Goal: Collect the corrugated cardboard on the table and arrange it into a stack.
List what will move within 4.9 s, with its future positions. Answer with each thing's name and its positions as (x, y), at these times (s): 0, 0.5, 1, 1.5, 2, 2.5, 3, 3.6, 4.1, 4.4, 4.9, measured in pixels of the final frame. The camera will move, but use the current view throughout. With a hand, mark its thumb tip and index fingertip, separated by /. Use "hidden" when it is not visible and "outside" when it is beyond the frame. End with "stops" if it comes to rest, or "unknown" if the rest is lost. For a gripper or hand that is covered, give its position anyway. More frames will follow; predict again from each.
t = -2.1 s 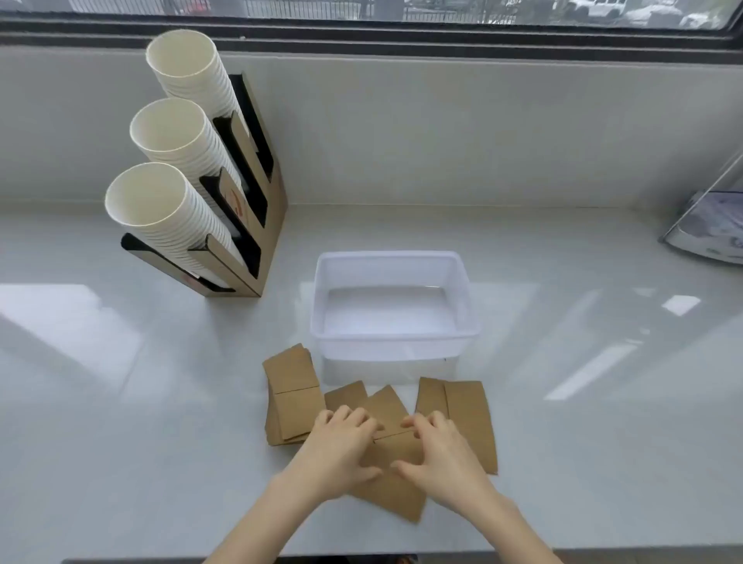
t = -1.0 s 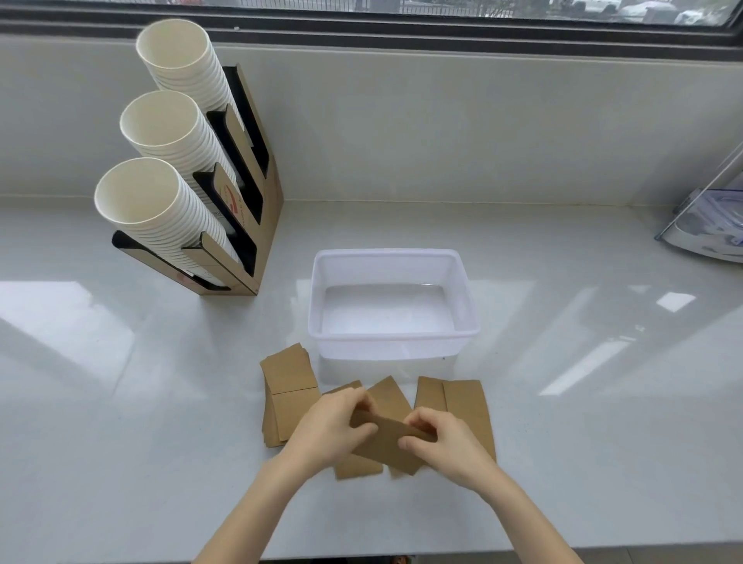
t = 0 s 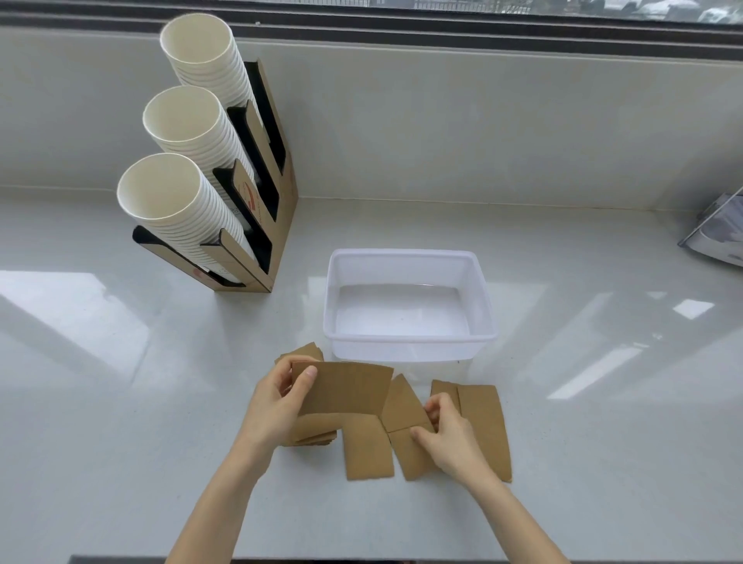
brown cardboard sleeve: (409, 428) (422, 384) (370, 384) (356, 373) (363, 374) (343, 378) hidden hidden hidden hidden hidden
brown cardboard sleeve: (486, 429) (486, 429) (486, 429) (486, 429) (471, 405) (392, 379) (370, 393) (341, 390) (332, 390) (338, 391) hidden
brown cardboard sleeve: (445, 393) (445, 393) (445, 393) (445, 393) (445, 393) (445, 393) (445, 393) (445, 393) (438, 400) (429, 382) (375, 395)
left hand: (310, 364)/(323, 365) (304, 355)/(320, 351) (346, 369)/(352, 362) (334, 369)/(339, 364) (338, 369)/(338, 359) (342, 370)/(347, 365) (355, 377)/(357, 367) (326, 371)/(322, 355) (316, 371)/(317, 361) (323, 371)/(321, 358) (347, 369)/(345, 366)
right hand: (412, 423)/(419, 410) (444, 371)/(431, 362) (390, 368)/(380, 355) (458, 401)/(485, 382) (454, 419)/(492, 389) (396, 407)/(387, 351) (368, 415)/(356, 356) (422, 425)/(473, 413) (456, 405)/(451, 384) (450, 369)/(440, 357) (390, 373)/(388, 353)

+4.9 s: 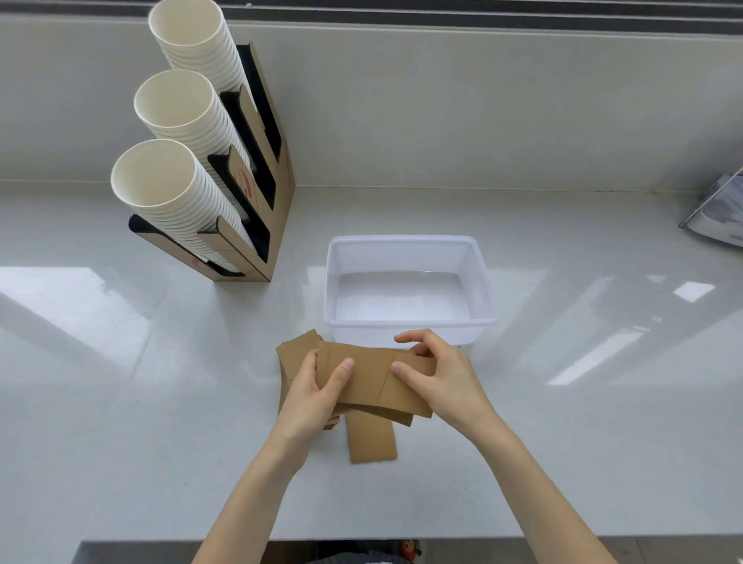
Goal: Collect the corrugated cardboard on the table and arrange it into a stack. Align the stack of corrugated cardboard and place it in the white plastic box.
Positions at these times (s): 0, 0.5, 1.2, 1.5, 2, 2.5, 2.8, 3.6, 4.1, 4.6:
brown cardboard sleeve: (380, 378) (328, 369) (318, 367) (313, 362) (326, 357) hidden hidden hidden hidden hidden
brown cardboard sleeve: (371, 436) (371, 436) (369, 412) (394, 393) (414, 355) (377, 357) (415, 358) (435, 379) (429, 374) (409, 347)
left hand: (350, 355)/(348, 352) (307, 355)/(300, 341) (299, 354)/(291, 341) (294, 352)/(286, 338) (313, 347)/(309, 335) (352, 337)/(353, 332) (400, 358)/(394, 345) (403, 383)/(405, 355) (392, 377)/(401, 344) (384, 343)/(385, 330)
right hand: (393, 358)/(391, 338) (391, 378)/(406, 364) (373, 415)/(390, 398) (412, 379)/(415, 369) (439, 338)/(430, 329) (405, 345)/(406, 322) (440, 356)/(448, 323) (457, 394)/(447, 366) (449, 389)/(443, 364) (427, 371)/(429, 356)

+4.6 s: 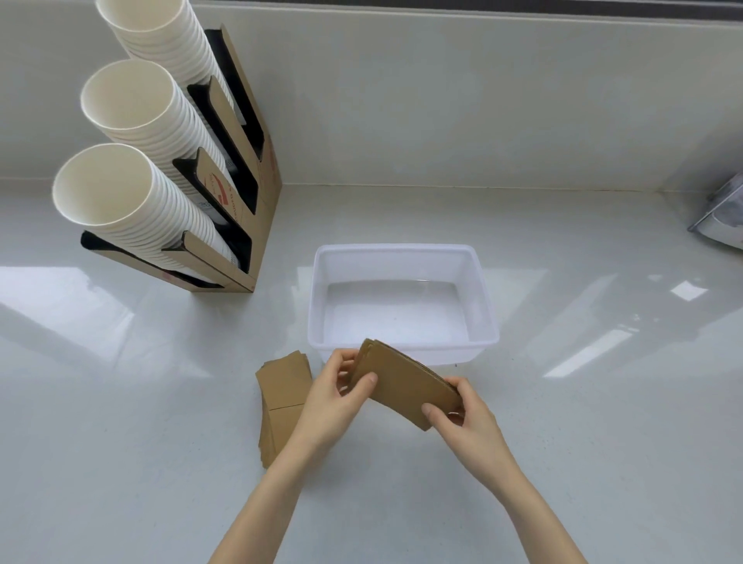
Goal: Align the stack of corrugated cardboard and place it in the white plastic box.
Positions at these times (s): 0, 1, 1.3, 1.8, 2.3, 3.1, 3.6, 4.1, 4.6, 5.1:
stack of brown cardboard sleeves: (284, 405) (287, 404) (288, 405) (276, 415) (273, 425) (292, 400) (363, 408) (380, 415) (381, 415) (384, 422)
left hand: (375, 372)/(376, 358) (276, 383)/(243, 365) (278, 379)/(256, 374) (281, 393)/(275, 384) (282, 402)/(274, 385) (281, 418)/(273, 368) (341, 451)/(325, 385) (362, 458)/(338, 370) (371, 458)/(337, 360) (376, 453)/(344, 367)
right hand: (423, 402)/(425, 384) (298, 394)/(314, 377) (292, 400)/(312, 385) (279, 412)/(296, 386) (279, 422)/(294, 379) (311, 438)/(323, 389) (388, 446)/(394, 378) (385, 453)/(420, 368) (405, 430)/(422, 371) (402, 460)/(427, 375)

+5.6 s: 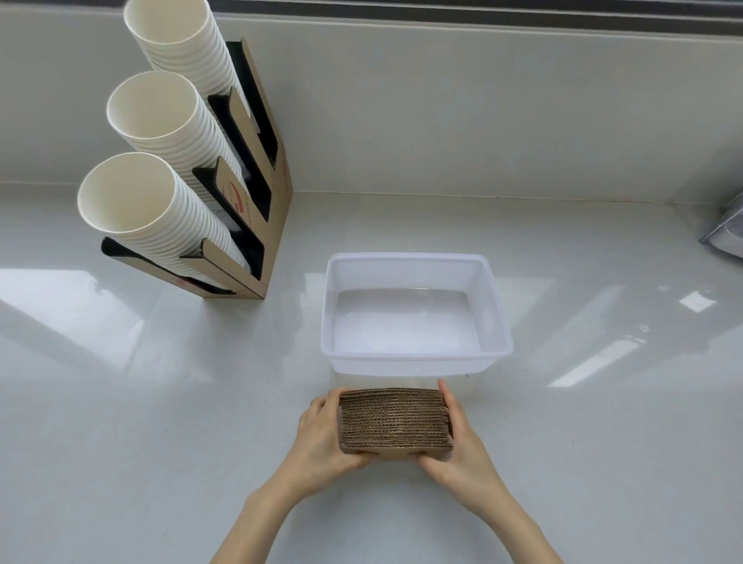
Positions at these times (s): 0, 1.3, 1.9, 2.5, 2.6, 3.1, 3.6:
stack of brown cardboard sleeves: (395, 422) (365, 381) (377, 387) (390, 302) (396, 291) (364, 313) (356, 321)
left hand: (378, 456)/(369, 394) (354, 387)/(322, 333) (366, 377)/(352, 334) (329, 295)/(328, 279) (312, 295)/(318, 281) (324, 300)/(332, 295) (322, 301)/(330, 296)
right hand: (409, 453)/(435, 378) (375, 416)/(388, 370) (367, 373)/(376, 332) (385, 287)/(393, 280) (390, 276)/(402, 271) (356, 300)/(377, 299) (356, 298)/(368, 307)

